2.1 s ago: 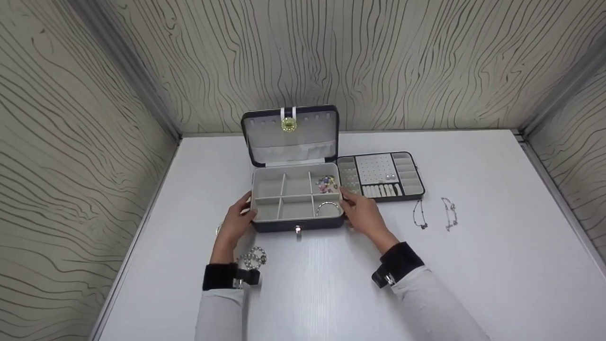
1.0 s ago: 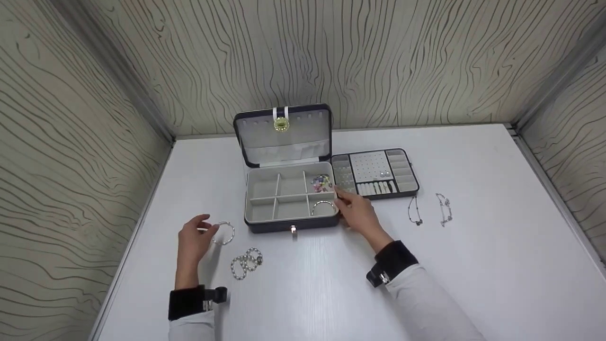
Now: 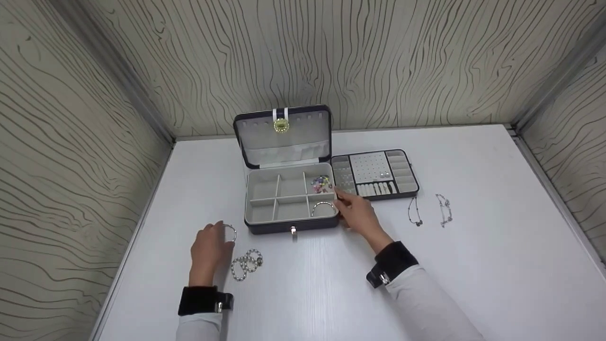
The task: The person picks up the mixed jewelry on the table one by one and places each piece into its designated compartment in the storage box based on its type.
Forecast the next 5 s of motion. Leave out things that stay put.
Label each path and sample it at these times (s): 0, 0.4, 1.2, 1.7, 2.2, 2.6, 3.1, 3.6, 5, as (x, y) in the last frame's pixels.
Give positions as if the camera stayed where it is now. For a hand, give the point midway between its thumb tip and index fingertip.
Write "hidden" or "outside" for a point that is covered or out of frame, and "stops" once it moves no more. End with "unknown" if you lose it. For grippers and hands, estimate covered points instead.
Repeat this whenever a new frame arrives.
silver bangle: (226, 234) (224, 231) (246, 212) (274, 210) (290, 203) (294, 205) (295, 207) stops
left hand: (234, 241) (232, 236) (258, 219) (285, 217) (300, 208) (302, 210) (304, 217) (306, 222) (271, 221)

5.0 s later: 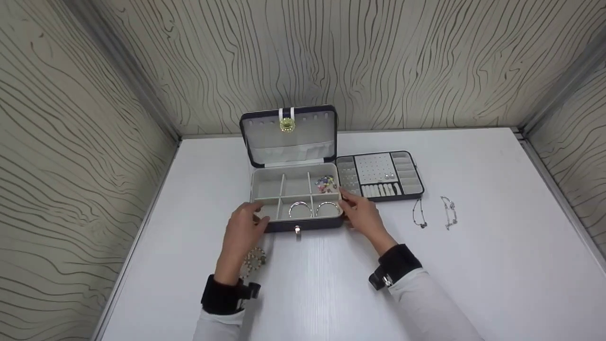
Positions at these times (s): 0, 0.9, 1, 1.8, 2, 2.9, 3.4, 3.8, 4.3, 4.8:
pearl bead strand: (254, 260) (253, 262) (253, 262) (251, 253) (248, 253) (269, 206) (279, 179) (289, 173) (292, 182) (295, 185)
left hand: (275, 220) (260, 259) (259, 259) (256, 246) (254, 242) (267, 198) (278, 171) (287, 167) (294, 181) (296, 190)

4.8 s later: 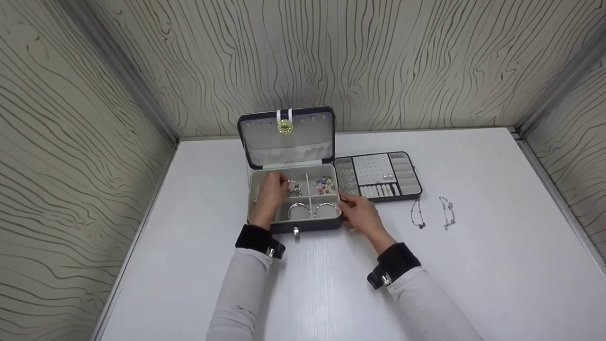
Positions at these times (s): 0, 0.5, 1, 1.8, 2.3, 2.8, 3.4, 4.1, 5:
left hand: (294, 192) (295, 194) (294, 195) (255, 213) (258, 213) (258, 217) (257, 226) stops
right hand: (345, 204) (345, 203) (346, 203) (345, 204) (345, 204) (345, 210) (347, 219) (412, 216) (456, 227)

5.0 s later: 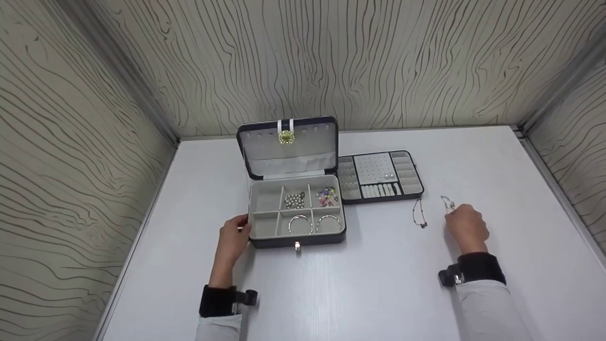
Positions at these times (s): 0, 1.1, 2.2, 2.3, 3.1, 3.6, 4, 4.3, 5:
thin silver chain: (448, 205) (449, 212) (468, 205) (473, 202) (430, 202) (401, 196) (383, 189) (374, 189) (360, 178)
left hand: (258, 227) (257, 227) (257, 226) (257, 227) (257, 222) (275, 199) (292, 183) (289, 175) (290, 178)
right hand: (458, 227) (458, 223) (485, 206) (485, 203) (446, 193) (411, 190) (392, 182) (380, 179) (366, 173)

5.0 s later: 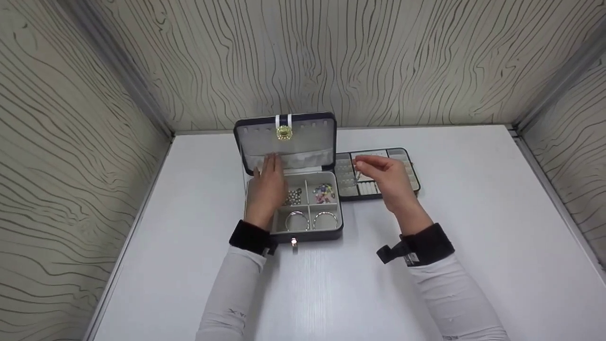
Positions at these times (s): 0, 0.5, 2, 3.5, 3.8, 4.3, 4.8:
thin silver chain: (358, 174) (350, 176) (304, 147) (304, 146) (303, 141) stops
right hand: (364, 170) (358, 170) (310, 150) (314, 142) (320, 148) (334, 185) (395, 196)

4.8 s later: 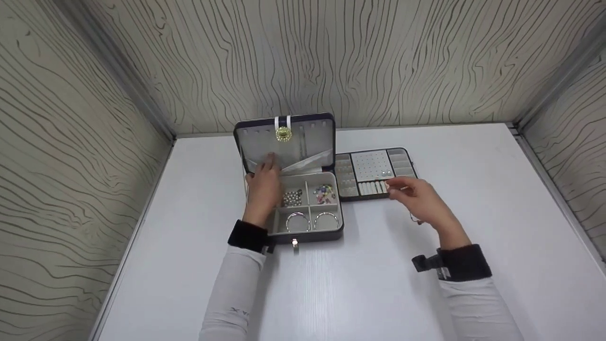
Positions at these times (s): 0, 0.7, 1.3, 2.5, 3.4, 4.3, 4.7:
dark pendant necklace: (416, 218) (414, 208) (414, 208) (427, 202) (446, 174) (407, 147) (353, 156)
left hand: (287, 181) (287, 182) (286, 179) (264, 186) (259, 196) stops
right hand: (395, 196) (420, 228) (423, 226) (442, 197) (468, 157) (434, 113) (372, 119)

